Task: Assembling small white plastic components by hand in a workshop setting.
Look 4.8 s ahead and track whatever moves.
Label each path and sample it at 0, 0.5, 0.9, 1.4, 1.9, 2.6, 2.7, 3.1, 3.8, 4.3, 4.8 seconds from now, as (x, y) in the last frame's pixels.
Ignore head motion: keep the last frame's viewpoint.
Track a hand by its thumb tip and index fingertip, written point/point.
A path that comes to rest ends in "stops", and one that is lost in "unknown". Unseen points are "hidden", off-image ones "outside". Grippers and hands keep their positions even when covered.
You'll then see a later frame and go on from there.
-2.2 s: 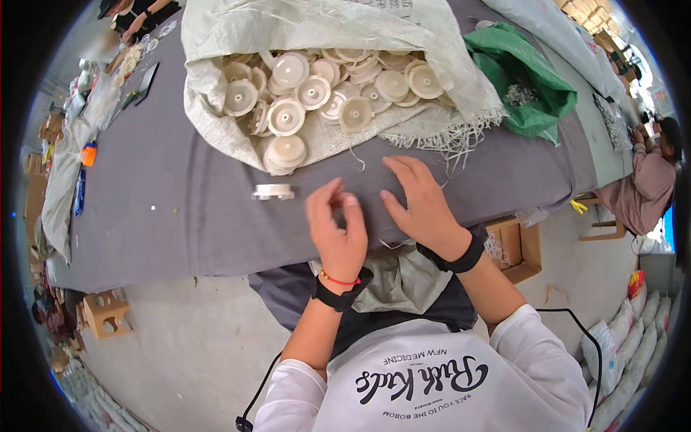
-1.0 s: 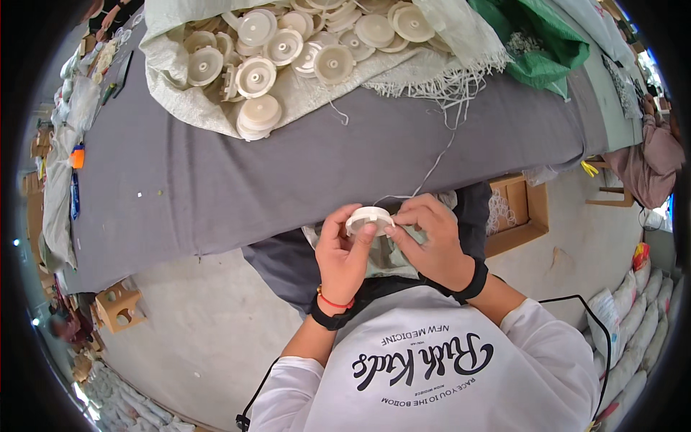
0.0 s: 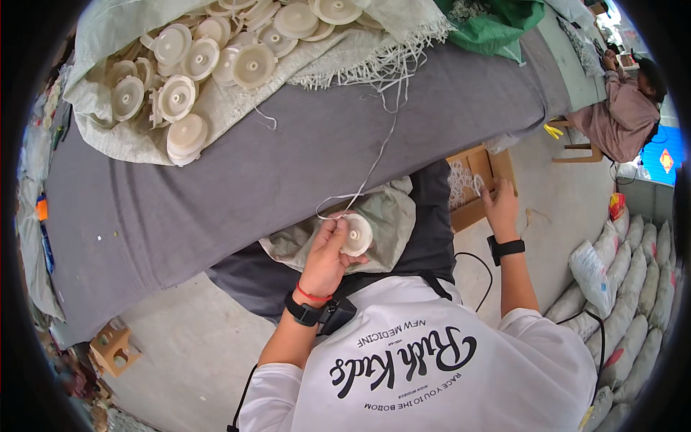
white plastic disc: (353, 234) (346, 249) (344, 249) (349, 259) (319, 244) (310, 232) (311, 237) (324, 232) (322, 225) (325, 219) hidden
small white plastic plug: hidden hidden hidden hidden hidden (346, 246) (355, 244) (376, 149) hidden hidden hidden
left hand: (344, 221)/(353, 214) (341, 240)/(339, 221) (340, 242)/(336, 224) (351, 256)/(337, 243) (321, 245)/(305, 229) (307, 238)/(294, 232) (309, 236)/(296, 229) (320, 233)/(322, 220) (317, 225)/(314, 212) (318, 218)/(315, 207) (360, 259)/(360, 236)
right hand: (489, 185)/(493, 184) (360, 222)/(351, 213) (357, 228)/(349, 242) (347, 243)/(346, 252) (386, 214)/(382, 227) (348, 229)/(333, 245) (359, 228)/(340, 241) (389, 133)/(368, 135) (411, 31)/(430, 9) (417, 69)/(413, 64) (401, 70)/(402, 65)

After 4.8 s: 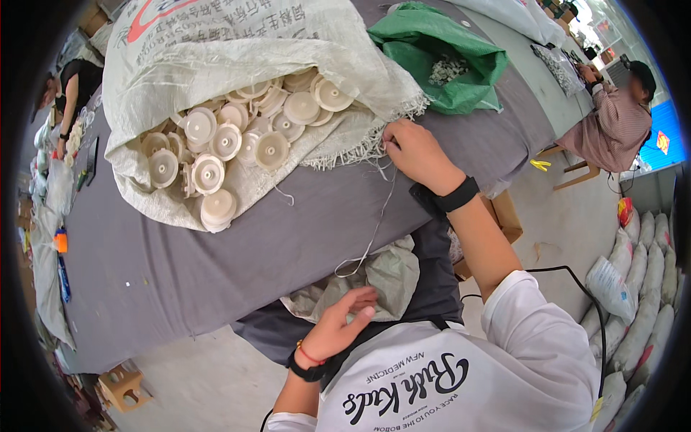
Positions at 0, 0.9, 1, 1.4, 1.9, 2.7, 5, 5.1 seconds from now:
large white woven sack of discs: (246, 86) (246, 86) (246, 86) (246, 86) (238, 84) (241, 82) (229, 74) (232, 71)
left hand: (369, 311)/(368, 292) (373, 172)/(378, 145) (374, 173)/(379, 146) (375, 172)/(378, 147) (380, 172)/(381, 151) (357, 129)/(341, 112) (355, 132)/(345, 122) (355, 132)/(345, 122)
right hand: (390, 144)/(390, 139) (398, 164)/(393, 156) (398, 164)/(395, 157) (417, 167)/(419, 163) (387, 110)/(396, 74) (357, 42)/(343, 47) outside outside

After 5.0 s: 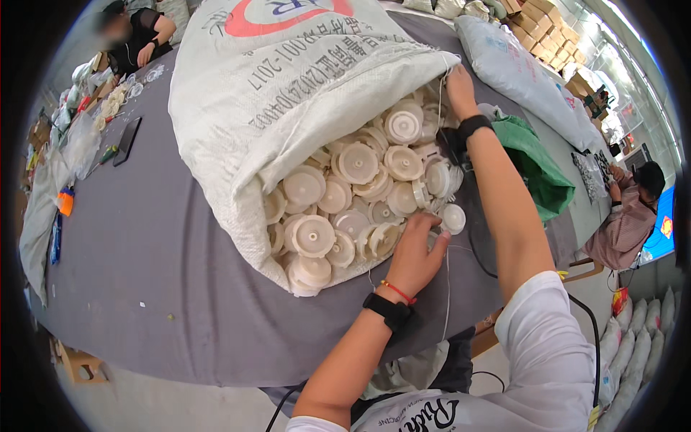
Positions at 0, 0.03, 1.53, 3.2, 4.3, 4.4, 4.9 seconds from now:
white plastic disc: hidden hidden (369, 430) (358, 307) stops
left hand: (436, 237)/(427, 223) (436, 237)/(427, 223) (358, 411)/(360, 409) unknown
right hand: (425, 73)/(424, 68) (419, 74)/(417, 70) outside unknown

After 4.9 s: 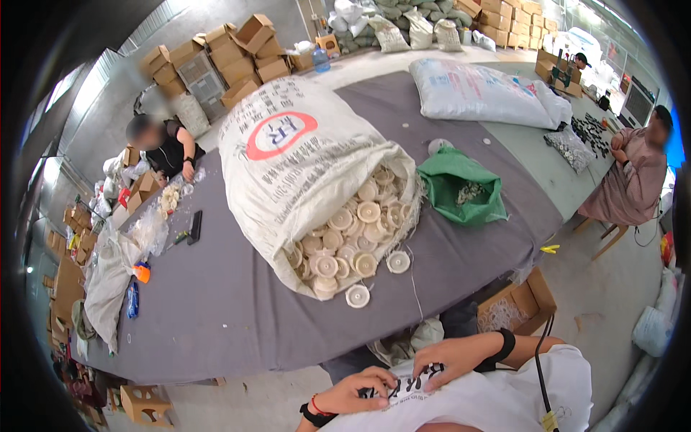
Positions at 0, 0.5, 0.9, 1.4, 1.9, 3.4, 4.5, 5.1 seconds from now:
white plastic disc: (398, 261) (398, 261) (398, 261) (397, 260) (386, 315) (396, 330) (386, 327) (416, 272)
left hand: (387, 406)/(391, 396) (412, 415)/(419, 403) outside (409, 346)/(411, 339) (396, 328)/(388, 311) (394, 342)/(390, 330) (385, 334)/(382, 323) (380, 328)/(382, 321)
right hand: (427, 385)/(419, 377) (426, 376)/(423, 372) (474, 361)/(463, 355) (405, 277)/(402, 261) (403, 324)/(401, 318) (401, 339)/(399, 330) (392, 334)/(393, 326) (424, 281)/(427, 264)

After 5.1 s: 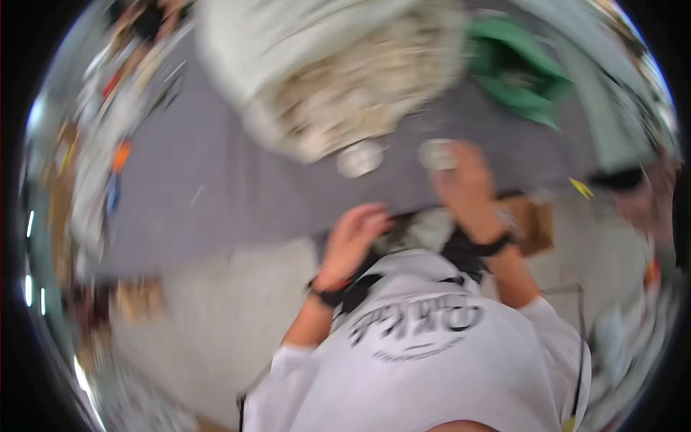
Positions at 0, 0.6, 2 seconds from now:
white plastic disc: (438, 154) (424, 170) (424, 170)
left hand: (378, 220)/(381, 210) (430, 236)/(431, 226) outside
right hand: (444, 169)/(453, 149) outside outside

